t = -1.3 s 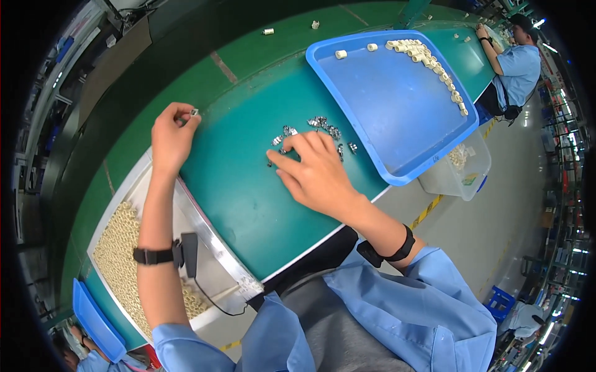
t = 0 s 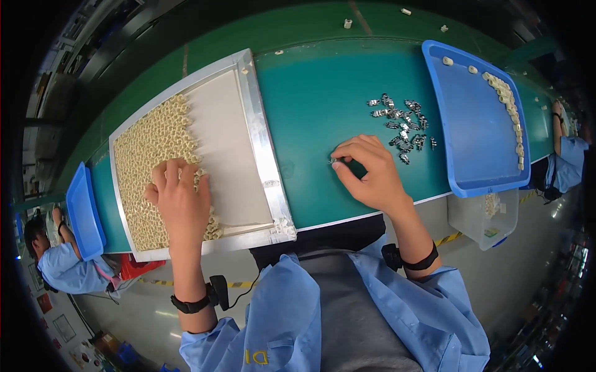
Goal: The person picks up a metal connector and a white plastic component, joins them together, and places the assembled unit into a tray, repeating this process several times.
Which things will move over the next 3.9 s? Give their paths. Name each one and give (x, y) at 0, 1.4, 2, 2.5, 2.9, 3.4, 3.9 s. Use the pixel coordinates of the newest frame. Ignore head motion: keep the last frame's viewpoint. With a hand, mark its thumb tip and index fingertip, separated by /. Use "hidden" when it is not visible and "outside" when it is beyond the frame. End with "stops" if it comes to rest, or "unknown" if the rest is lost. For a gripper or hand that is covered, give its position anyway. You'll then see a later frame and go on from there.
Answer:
white plastic component: hidden (296, 240) (300, 233) (312, 102) (331, 19) (396, 20) (396, 20)
metal connector: (332, 160) (308, 240) (307, 238) hidden hidden hidden hidden
left hand: (202, 179)/(196, 171) (307, 234)/(294, 223) (310, 229)/(301, 217) (271, 113)/(265, 101) (311, 25)/(306, 17) (240, 38)/(241, 16) (195, 164)/(189, 154)
right hand: (341, 165)/(339, 158) (324, 247)/(320, 243) (326, 238)/(322, 228) (377, 159)/(380, 152) (375, 120)/(370, 107) (356, 135)/(357, 131) (336, 173)/(333, 167)

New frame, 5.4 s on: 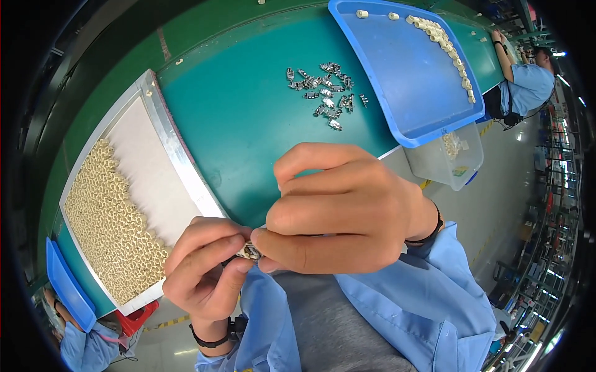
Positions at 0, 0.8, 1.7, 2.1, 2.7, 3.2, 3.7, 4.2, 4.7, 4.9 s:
white plastic component: (246, 250) (194, 161) outside stops
white plastic component: hidden hidden hidden hidden (135, 221) (181, 224) (213, 238) (222, 247) (202, 156) (208, 52)
metal connector: hidden hidden (274, 87) (264, 148) (259, 164) (240, 207) (222, 233) hidden hidden hidden
left hand: (252, 258)/(238, 237) (201, 181)/(191, 160) (198, 29)/(190, 9) (111, 198)/(108, 186) (143, 227)/(139, 214) (191, 230)/(182, 219) (220, 238)/(198, 222) (225, 249)/(210, 232) (198, 169)/(184, 155) (187, 83)/(181, 74)
right hand: (266, 263)/(263, 238) (295, 150)/(284, 124) (284, 92)/(272, 85) (270, 149)/(260, 142) (265, 169)/(260, 161) (251, 206)/(245, 196) (236, 249)/(230, 240) (237, 256)/(228, 247) (299, 149)/(287, 125) (310, 105)/(306, 88)

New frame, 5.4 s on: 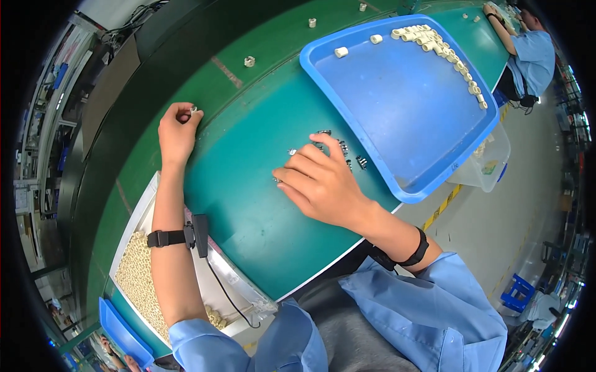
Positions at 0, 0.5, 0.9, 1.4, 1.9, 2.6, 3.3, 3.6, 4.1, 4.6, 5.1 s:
white plastic component: (194, 110) (179, 152) stops
white plastic component: hidden hidden hidden hidden (196, 305) (269, 332) (272, 315) (274, 308) (188, 173) (199, 97) (186, 124)
metal connector: (277, 179) (284, 180) (280, 213) (278, 245) (277, 250) (273, 343) hidden hidden hidden hidden hidden
left hand: (198, 112)/(191, 109) (137, 184)/(128, 172) (183, 291)/(175, 292) (184, 280)/(177, 285) (208, 294)/(196, 293) (277, 335)/(259, 319) (278, 334)/(266, 319) (282, 307)/(269, 291) (191, 173)/(186, 161) (202, 102)/(197, 94) (135, 230)/(127, 216)
right hand: (286, 184)/(281, 175) (293, 189)/(287, 183) (287, 248)/(281, 249) (289, 241)/(282, 241) (288, 246)/(280, 245) (290, 339)/(290, 344) (286, 333)/(280, 335) (284, 304)/(271, 304) (311, 183)/(298, 166) (294, 166)/(295, 162) (286, 225)/(275, 217)

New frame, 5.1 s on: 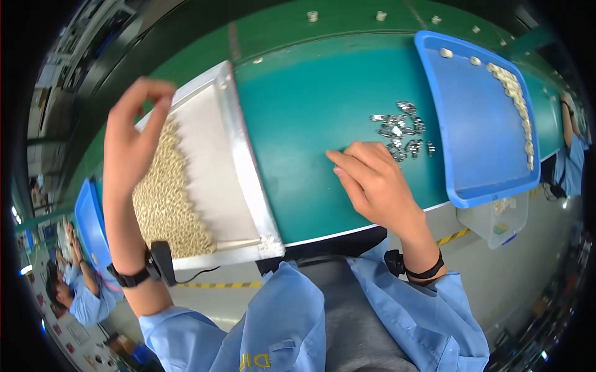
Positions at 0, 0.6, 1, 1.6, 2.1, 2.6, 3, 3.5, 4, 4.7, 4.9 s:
white plastic component: hidden hidden (188, 181) (243, 219) (277, 259) (290, 265) (290, 268) (284, 231) (279, 197) (282, 25) (283, 26)
metal connector: hidden hidden hidden (314, 198) (295, 275) (302, 281) (298, 279) hidden hidden hidden hidden
left hand: (171, 108)/(170, 89) (185, 190)/(175, 190) (186, 188)/(180, 183) (240, 230)/(231, 221) (283, 270)/(275, 255) (298, 283)/(292, 262) (302, 284)/(296, 260) (298, 253)/(298, 230) (282, 200)/(286, 176) (295, 24)/(290, 15) (295, 24)/(288, 12)
right hand: (338, 172)/(333, 158) (324, 187)/(324, 184) (323, 187)/(321, 183) (323, 204)/(314, 196) (304, 289)/(301, 290) (312, 287)/(311, 288) (313, 284)/(303, 280) (318, 253)/(293, 250) (379, 167)/(379, 145) (381, 165)/(381, 157) (381, 166)/(383, 159)

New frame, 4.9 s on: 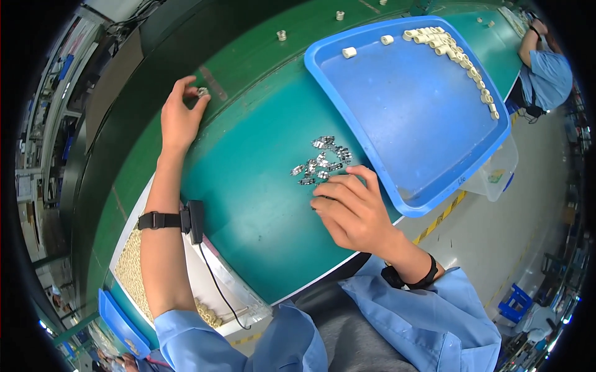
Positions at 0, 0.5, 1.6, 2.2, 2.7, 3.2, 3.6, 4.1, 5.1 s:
white plastic component: (202, 92) (228, 59) stops
white plastic component: hidden hidden hidden (271, 316) (330, 283) (321, 291) (313, 299) (316, 294) (319, 293)
metal connector: hidden (309, 207) hidden (310, 234) (348, 293) (328, 302) (315, 311) (318, 306) (321, 303)
left hand: (203, 95)/(194, 85) (155, 280)/(151, 277) (176, 275)/(173, 274) (261, 299)/(251, 294) (330, 276)/(322, 272) (323, 287)/(313, 289) (313, 295)/(303, 299) (316, 293)/(308, 298) (324, 293)/(314, 297)
right hand: (323, 207)/(320, 203) (322, 208)/(317, 208) (318, 212)/(315, 213) (321, 233)/(319, 230) (355, 292)/(356, 289) (332, 302)/(334, 301) (322, 310)/(323, 310) (326, 306)/(326, 307) (332, 303)/(330, 302)

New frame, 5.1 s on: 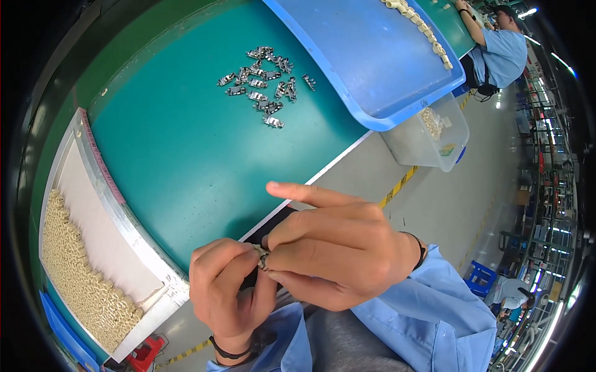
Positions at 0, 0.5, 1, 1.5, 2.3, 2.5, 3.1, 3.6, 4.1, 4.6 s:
white plastic component: (260, 255) (227, 248) (211, 276) (136, 36) (144, 12) (144, 12) (144, 12) (144, 12) (144, 12) hidden
white plastic component: hidden hidden hidden hidden hidden hidden hidden (98, 270) (133, 289) (185, 269)
metal connector: hidden hidden hidden (257, 124) (281, 125) (274, 125) (238, 162) (240, 162) (232, 192) (192, 271)
left hand: (267, 254)/(251, 254) (237, 252)/(214, 249) (219, 265)/(191, 258) (137, 48)/(132, 42) (48, 141)/(45, 118) (82, 276)/(75, 272) (98, 284)/(95, 280) (96, 280)/(91, 276) (137, 295)/(123, 285) (189, 274)/(175, 265)
right hand: (281, 261)/(276, 256) (258, 261)/(234, 258) (272, 139)/(262, 115) (272, 139)/(268, 126) (294, 127)/(287, 122) (289, 129)/(278, 122) (256, 164)/(243, 157) (259, 160)/(240, 157) (249, 187)/(238, 183) (211, 261)/(195, 266)

